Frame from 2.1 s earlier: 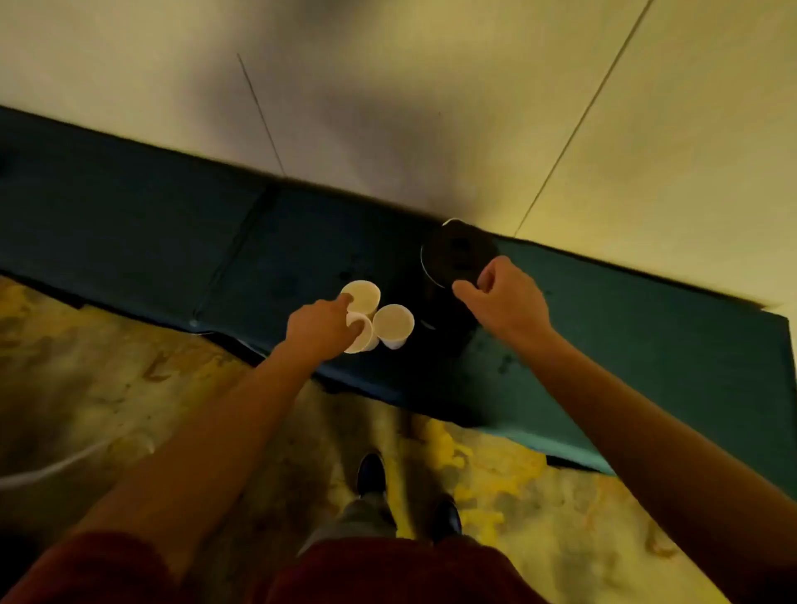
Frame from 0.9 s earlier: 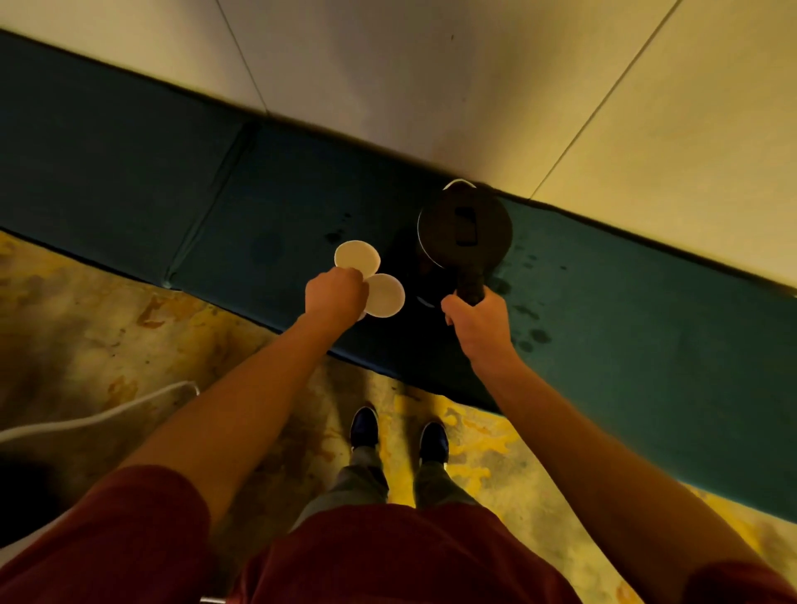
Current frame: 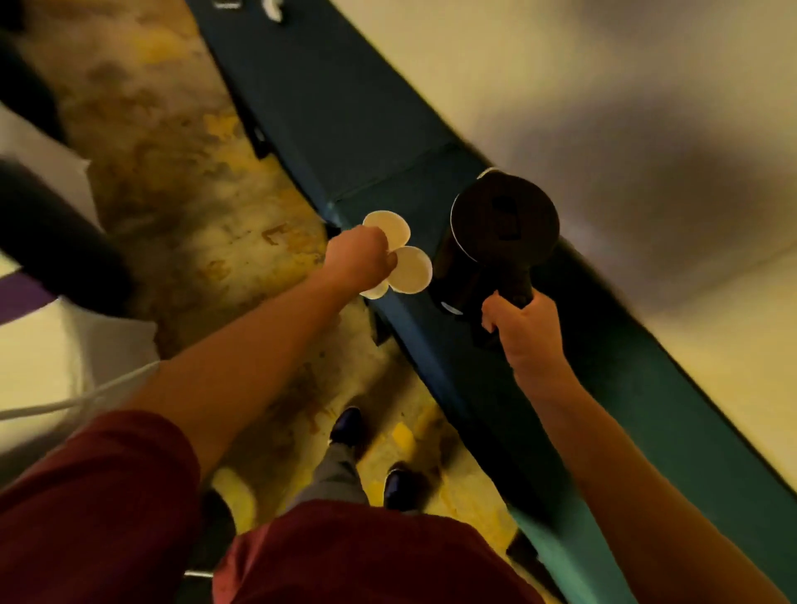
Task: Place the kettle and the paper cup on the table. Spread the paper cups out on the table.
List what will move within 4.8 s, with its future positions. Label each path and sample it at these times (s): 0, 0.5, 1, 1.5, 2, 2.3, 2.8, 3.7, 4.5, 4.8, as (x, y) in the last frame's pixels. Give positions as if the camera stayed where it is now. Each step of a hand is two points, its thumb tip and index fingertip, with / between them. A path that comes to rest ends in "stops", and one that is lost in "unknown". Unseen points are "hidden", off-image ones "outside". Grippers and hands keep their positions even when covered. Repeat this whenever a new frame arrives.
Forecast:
black electric kettle: (496, 239) (248, 347) outside outside outside outside outside outside outside outside
white paper cup: (374, 289) (187, 430) outside outside outside hidden hidden outside outside outside
white paper cup: (410, 270) (206, 394) outside outside outside outside outside outside outside outside
white paper cup: (387, 229) (155, 361) outside outside outside outside outside stops
left hand: (393, 251)/(374, 258) (179, 384)/(161, 382) outside outside outside outside outside outside outside outside
right hand: (484, 308)/(487, 311) (286, 402)/(301, 415) outside outside outside outside outside outside outside outside

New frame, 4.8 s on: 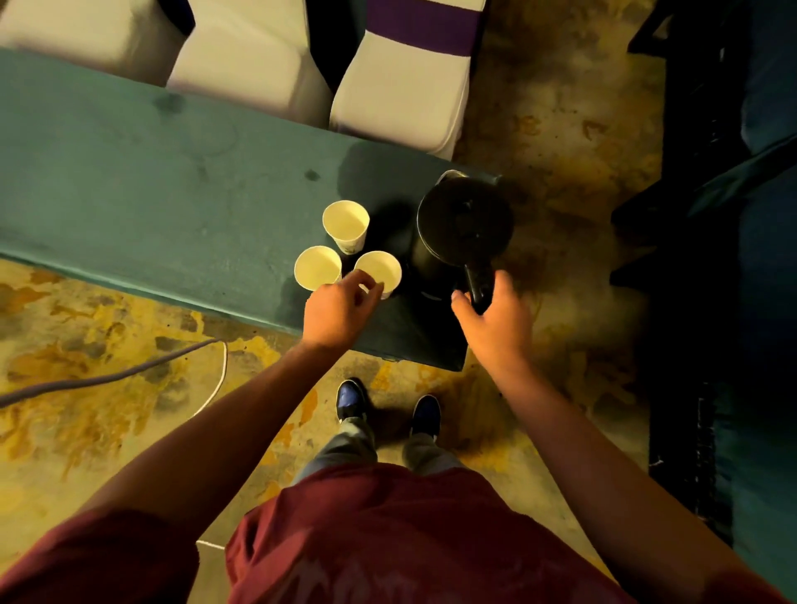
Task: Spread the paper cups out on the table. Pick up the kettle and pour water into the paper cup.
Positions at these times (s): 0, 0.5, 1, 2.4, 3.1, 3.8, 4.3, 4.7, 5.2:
black electric kettle: (461, 237) (473, 256) (473, 318) (472, 335) (471, 338) (499, 319) (516, 241) (457, 170) (430, 175)
white paper cup: (379, 274) (384, 271) (403, 292) stops
left hand: (377, 283)/(370, 290) (370, 276)/(371, 298) (393, 292)/(388, 309) (383, 288)/(379, 311) (383, 290)/(379, 311) (368, 264)/(355, 274) (331, 204)/(325, 194) (333, 200)/(322, 186) (331, 199)/(334, 201)
right hand: (453, 292)/(476, 284) (501, 297)/(503, 296) (524, 347)/(528, 345) (517, 353)/(532, 357) (523, 368)/(534, 367) (564, 352)/(564, 351) (583, 267)/(585, 269) (507, 192)/(507, 191) (483, 181)/(493, 180)

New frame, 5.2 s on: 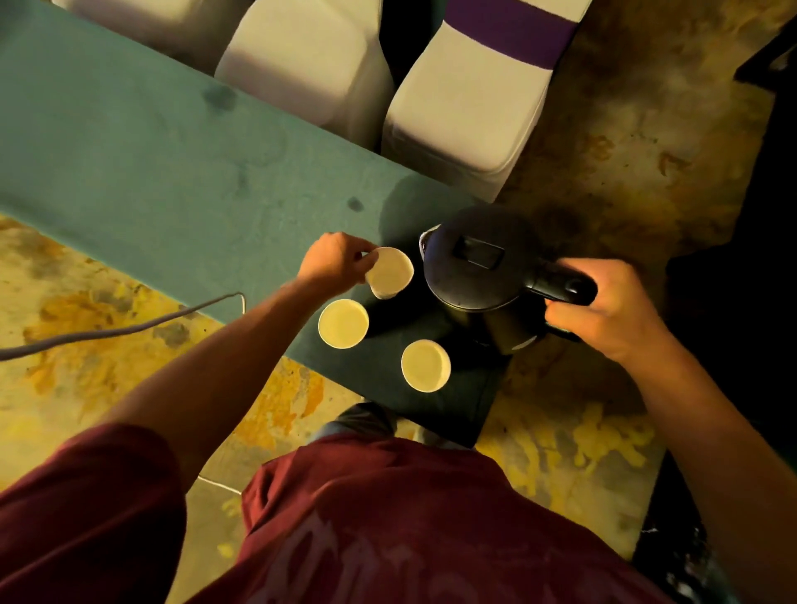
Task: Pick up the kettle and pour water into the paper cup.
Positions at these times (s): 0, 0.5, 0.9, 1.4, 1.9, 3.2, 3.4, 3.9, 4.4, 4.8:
black electric kettle: (486, 276) (481, 295) (478, 295) (481, 296) (478, 301) (518, 316) (558, 356) (496, 490) (380, 504) (326, 470)
left hand: (371, 252)/(374, 249) (376, 250)/(383, 249) (378, 250)/(384, 249) (382, 253)/(389, 252) (381, 255)/(386, 251) (347, 258)/(345, 259) (340, 284)/(336, 281) (335, 312)/(328, 300) (311, 328)/(328, 317) (306, 322)/(320, 323)
right hand: (546, 309)/(558, 306) (534, 321)/(554, 317) (528, 319)/(543, 316) (527, 319)/(553, 317) (522, 323)/(546, 322) (589, 360)/(595, 357) (637, 407)/(644, 407) (576, 591)/(586, 572) (434, 579)/(450, 582) (363, 539)/(383, 552)

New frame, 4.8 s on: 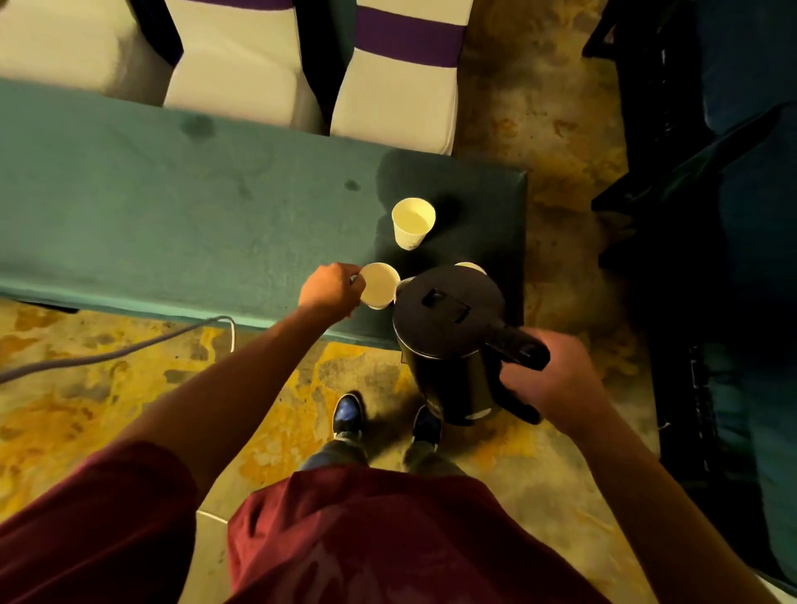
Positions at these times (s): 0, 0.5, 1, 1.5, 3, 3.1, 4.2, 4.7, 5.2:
black electric kettle: (451, 339) (429, 339) (427, 341) (427, 346) (423, 327) (427, 326) (601, 149) (518, 173) (519, 189)
left hand: (356, 277)/(365, 279) (364, 278)/(370, 284) (364, 276)/(372, 278) (362, 276)/(370, 277) (364, 274)/(367, 290) (363, 268)/(364, 284) (424, 209)/(419, 206) (436, 204)/(430, 208) (433, 207)/(427, 211)
right hand: (506, 371)/(524, 376) (470, 360)/(493, 368) (463, 357)/(484, 363) (460, 356)/(485, 364) (473, 369)/(486, 372) (478, 371)/(493, 376) (651, 184)/(655, 191) (550, 198)/(550, 204) (544, 231)/(546, 232)

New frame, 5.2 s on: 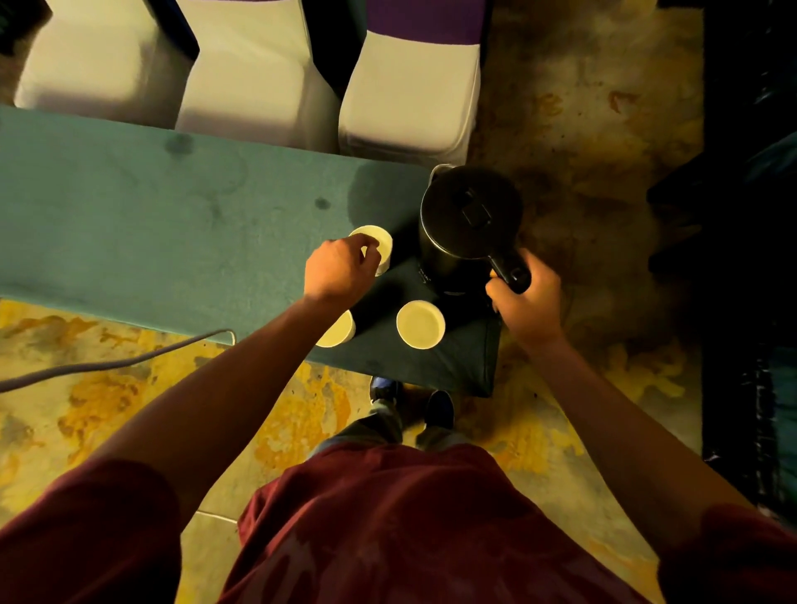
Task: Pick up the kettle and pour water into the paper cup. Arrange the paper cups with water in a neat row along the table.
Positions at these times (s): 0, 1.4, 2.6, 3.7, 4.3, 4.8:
white paper cup: (336, 329) (336, 329) (327, 322) (332, 322) (291, 307) (188, 275)
left hand: (371, 247)/(375, 245) (244, 296)/(268, 301) (295, 332)/(313, 341) (318, 318)/(333, 311) (285, 311)/(304, 293) (194, 280)/(207, 261)
right hand: (492, 281)/(497, 279) (447, 292)/(459, 240) (340, 300)/(329, 293) (340, 298)/(330, 301) (297, 284)/(273, 277) (195, 239)/(163, 239)

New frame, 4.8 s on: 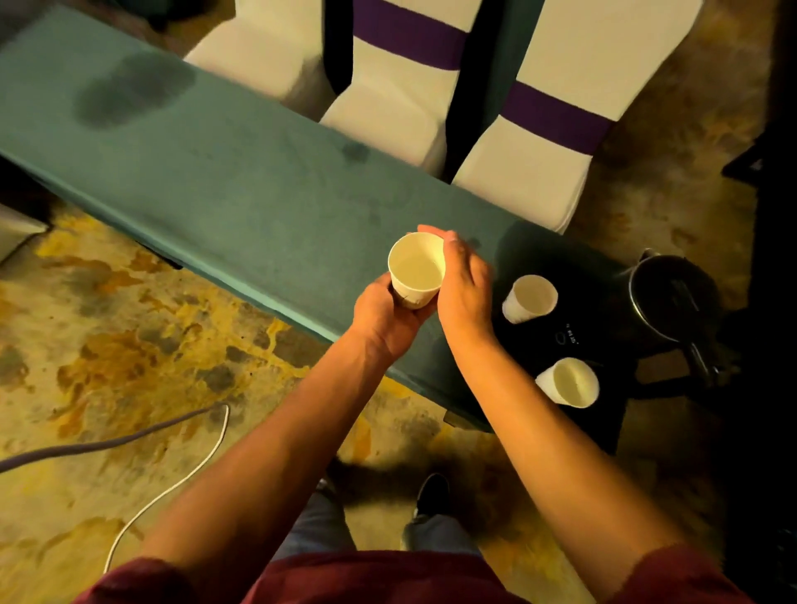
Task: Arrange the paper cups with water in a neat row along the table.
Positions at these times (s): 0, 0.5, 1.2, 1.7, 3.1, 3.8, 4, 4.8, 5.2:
white paper cup: (417, 268) (375, 216) (354, 200) (339, 198) (333, 202) stops
left hand: (403, 274)/(417, 260) (362, 219)/(379, 210) (343, 192)/(355, 189) (326, 184)/(336, 189) (280, 151)/(293, 149) (480, 303)/(499, 310) (505, 342)/(523, 355) (523, 360)/(542, 365) (524, 362)/(536, 365)
right hand: (453, 239)/(422, 229) (401, 185)/(376, 176) (368, 172)/(356, 170) (355, 167)/(340, 167) (403, 154)/(404, 147) (628, 370)/(617, 342) (652, 421)/(641, 392) (602, 384)/(592, 365) (589, 375)/(569, 361)

